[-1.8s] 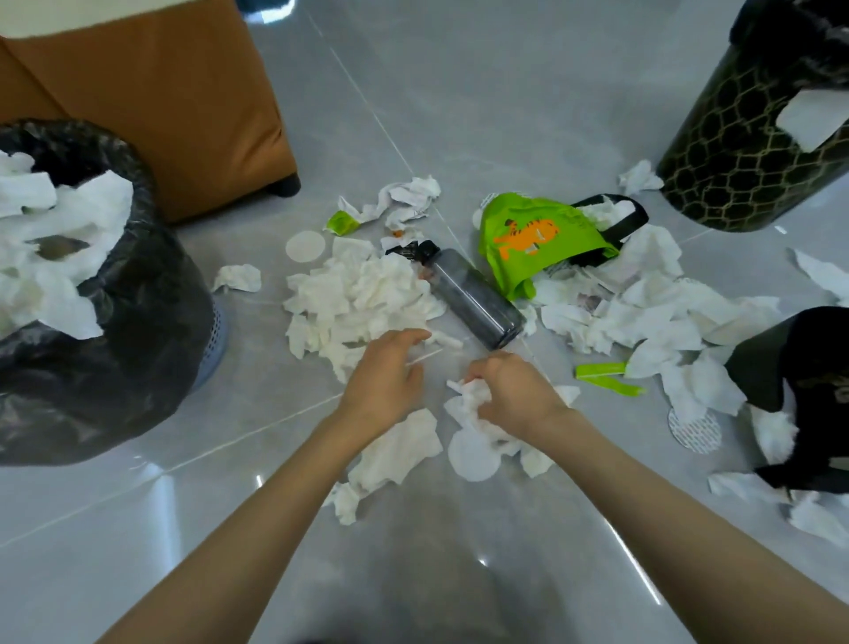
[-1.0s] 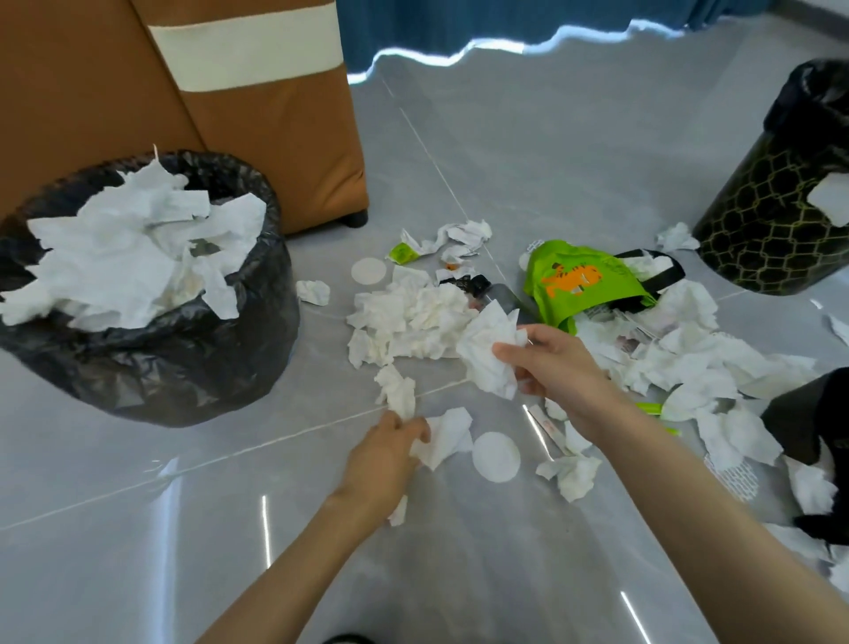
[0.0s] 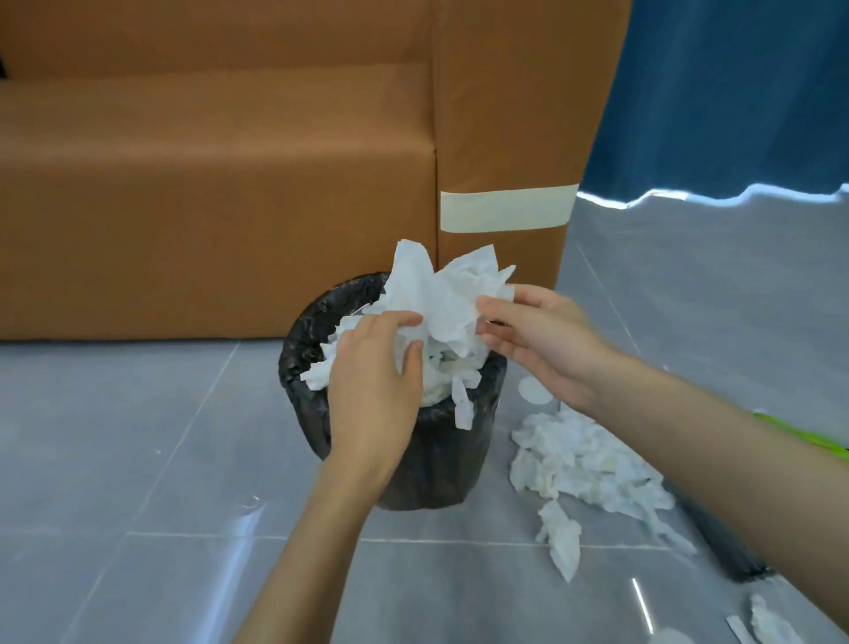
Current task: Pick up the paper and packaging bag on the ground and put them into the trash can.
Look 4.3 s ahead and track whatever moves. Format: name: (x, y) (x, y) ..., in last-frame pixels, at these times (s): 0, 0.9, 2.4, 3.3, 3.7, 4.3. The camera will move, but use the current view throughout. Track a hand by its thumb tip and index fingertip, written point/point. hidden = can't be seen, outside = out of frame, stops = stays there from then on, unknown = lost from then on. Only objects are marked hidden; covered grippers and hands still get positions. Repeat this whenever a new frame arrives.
small white tissue scrap: (560, 538) (560, 538) (560, 538) (571, 573) (543, 608) hidden
round white paper disc: (670, 637) (670, 637) (670, 637) outside (677, 638) outside
left hand: (416, 334)/(418, 308) (448, 374)/(442, 329) (574, 372)/(590, 325) (573, 578)/(588, 544) outside/(596, 620) outside
right hand: (476, 299)/(474, 293) (504, 386)/(476, 348) (644, 468)/(626, 427) outside/(663, 619) (682, 633)/(682, 608) outside

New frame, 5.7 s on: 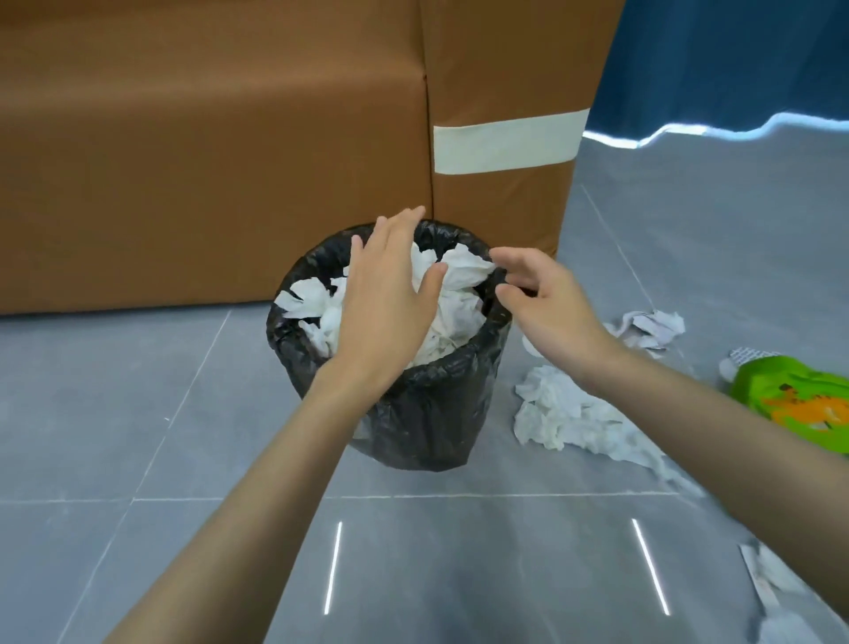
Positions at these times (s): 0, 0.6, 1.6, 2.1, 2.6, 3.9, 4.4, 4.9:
bunch of white tissues: (580, 417) (580, 417) (622, 465) (630, 479) stops
twisted white tissue piece: hidden hidden (526, 428) (551, 441) (558, 281) hidden hidden hidden
crumpled white tissue piece: hidden hidden hidden (694, 473) (636, 307) hidden hidden hidden
left hand: (440, 256)/(422, 201) (637, 404)/(634, 354) (595, 496)/(584, 433) (551, 454)/(556, 423) (578, 297)/(578, 243) (461, 312)/(480, 299) (523, 298)/(544, 261) (583, 447)/(600, 415)
right hand: (499, 278)/(486, 244) (746, 472)/(733, 443) (672, 495)/(668, 484) (685, 464)/(694, 465) (676, 283)/(652, 279) (529, 335)/(506, 305) (599, 366)/(579, 345) (660, 495)/(650, 473)

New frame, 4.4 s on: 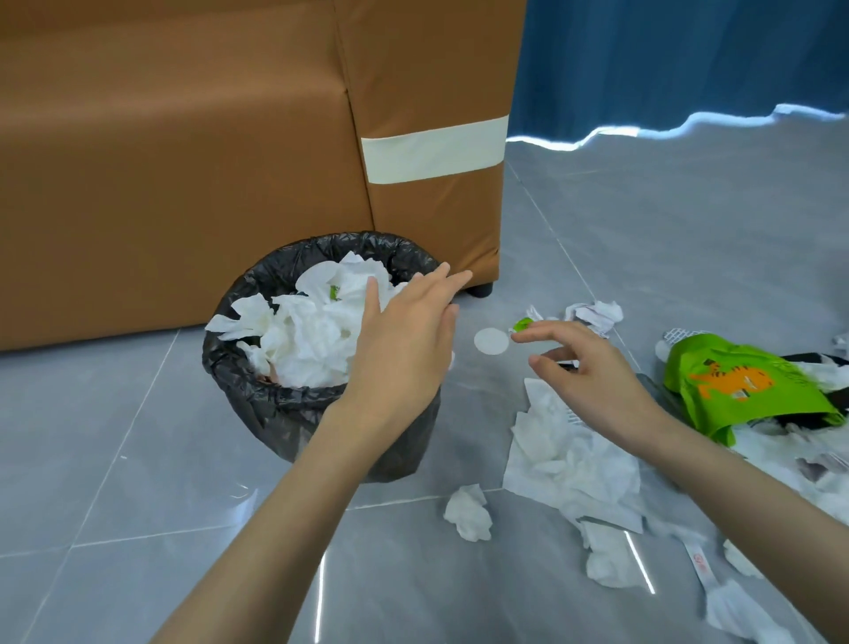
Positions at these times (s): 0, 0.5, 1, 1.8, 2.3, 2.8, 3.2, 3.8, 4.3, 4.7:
bunch of white tissues: (573, 461) (573, 461) (573, 461) (584, 484) (606, 435) (531, 310) (347, 268) (359, 316) (355, 329) (360, 322)
small white tissue wad: (468, 513) (468, 513) (493, 495) hidden hidden hidden hidden hidden hidden hidden
flat white tissue piece: (612, 556) (612, 556) (573, 561) (617, 483) (682, 438) (640, 314) (410, 242) hidden hidden hidden
left hand: (449, 298)/(468, 262) (528, 437)/(542, 405) (493, 505)/(506, 473) (561, 491)/(570, 442) (568, 434)/(569, 394) (483, 276)/(489, 247) (315, 266)/(315, 243) (347, 362)/(342, 302) (357, 382)/(355, 326) (366, 363)/(359, 315)
right hand: (530, 357)/(509, 339) (601, 475)/(590, 455) (578, 562)/(559, 541) (601, 487)/(607, 473) (658, 433)/(670, 429) (591, 314)/(605, 305) (391, 262)/(383, 261) (380, 349)/(355, 295) (389, 370)/(364, 314) (384, 359)/(364, 306)

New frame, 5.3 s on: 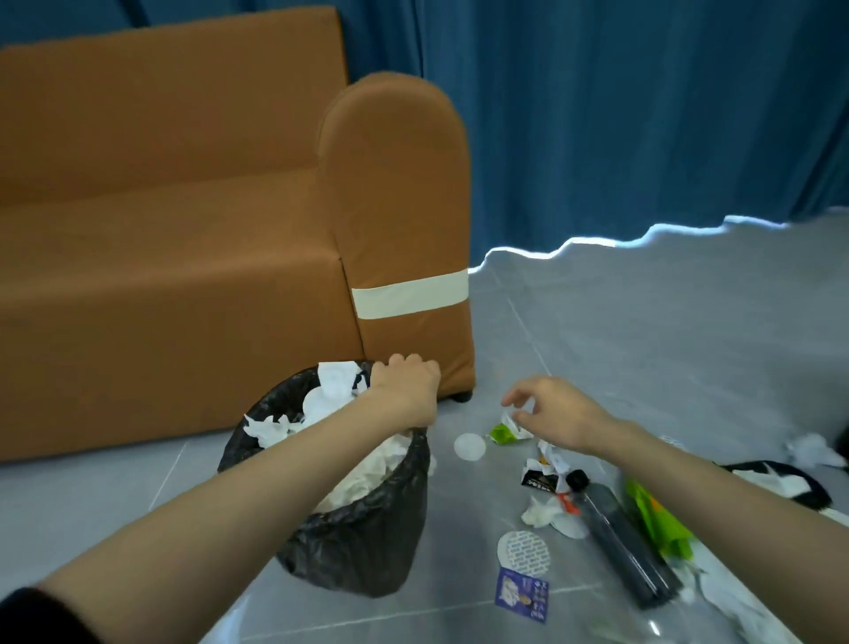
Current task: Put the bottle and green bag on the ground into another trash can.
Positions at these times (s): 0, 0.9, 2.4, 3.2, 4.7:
dark clear plastic bottle: (626, 542) (613, 538) outside outside hidden
green bag with orange print and black handles: (659, 518) (659, 518) (659, 518) (659, 518) (679, 448)
left hand: (427, 408)/(432, 368) (567, 484)/(569, 467) outside outside (673, 483)/(648, 428)
right hand: (513, 413)/(502, 403) (605, 551)/(633, 538) outside outside (738, 447)/(722, 421)

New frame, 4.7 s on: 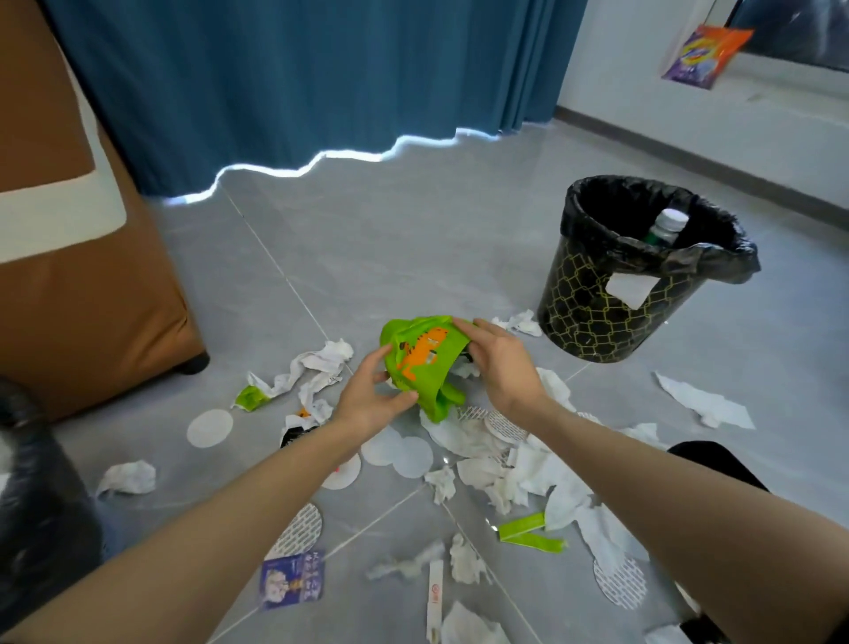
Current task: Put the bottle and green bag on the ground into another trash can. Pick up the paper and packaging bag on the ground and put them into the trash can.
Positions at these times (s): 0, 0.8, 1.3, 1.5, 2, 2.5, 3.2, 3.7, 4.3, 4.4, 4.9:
green bag with orange print and black handles: (424, 356) (430, 349) (411, 325) (397, 325) (403, 329) (415, 340) (626, 176) (679, 180) (622, 215) stops
left hand: (419, 395)/(393, 345) (428, 347)/(391, 321) (367, 297)/(382, 301) (367, 301)/(364, 303) (371, 305)/(373, 307) (387, 316)/(379, 302) (512, 230)/(498, 214) (559, 207)/(560, 197) (501, 276)/(501, 264) (484, 288)/(483, 276) (385, 403)/(397, 383)
right hand: (464, 342)/(452, 320) (471, 293)/(454, 302) (453, 387)/(464, 357) (475, 407)/(474, 385) (488, 382)/(485, 368) (475, 288)/(434, 340) (630, 198)/(659, 174) (686, 200)/(736, 159) (626, 240)/(620, 216) (599, 259)/(588, 237) (463, 464)/(457, 430)

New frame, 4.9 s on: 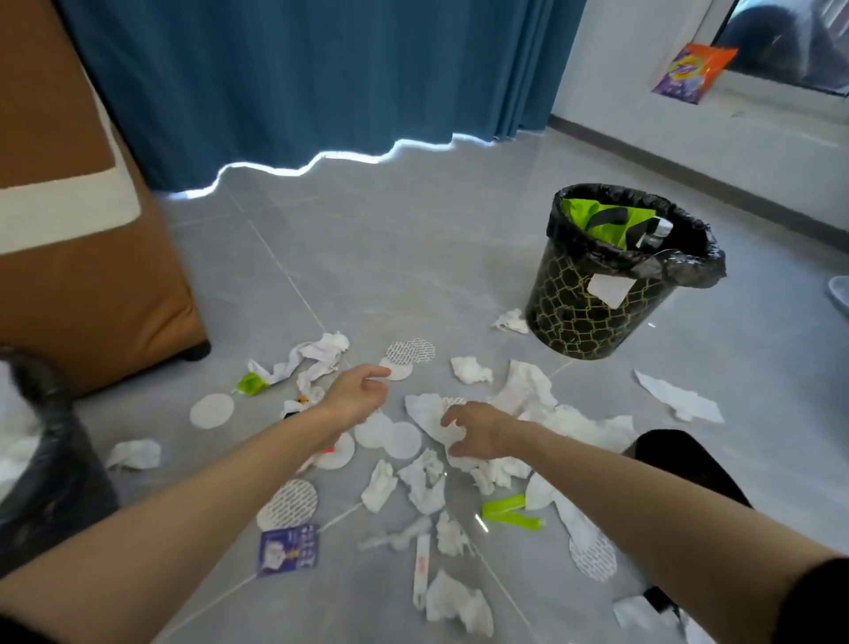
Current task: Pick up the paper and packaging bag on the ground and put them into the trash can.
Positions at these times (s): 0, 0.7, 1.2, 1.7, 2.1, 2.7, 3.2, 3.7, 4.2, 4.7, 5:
small folded white tissue: (379, 486) (379, 488) (379, 493) (371, 498) (245, 382) outside hidden hidden hidden hidden hidden
ragged white tissue: (424, 481) (432, 464) (443, 539) (446, 512) (353, 373) outside hidden hidden hidden hidden hidden
small crumpled tissue scrap: (451, 535) (451, 535) (447, 555) (455, 538) (317, 398) hidden hidden hidden hidden hidden hidden
thin twisted tissue strip: (395, 536) (395, 536) (403, 534) (400, 505) (269, 371) hidden hidden hidden hidden hidden hidden
left hand: (377, 390)/(389, 373) (373, 516)/(387, 465) (389, 501)/(390, 486) (382, 509)/(378, 499) (255, 390)/(250, 383) outside outside (236, 446)/(242, 402) (285, 571)/(296, 501) (283, 567)/(279, 528) (277, 567)/(270, 526)
right hand: (448, 449)/(444, 419) (417, 475)/(415, 456) (440, 550)/(425, 511) (448, 511)/(444, 496) (333, 399)/(331, 395) outside (20, 371)/outside (320, 456)/(304, 455) (357, 482)/(340, 461) (312, 474)/(308, 429) (318, 488)/(324, 443)

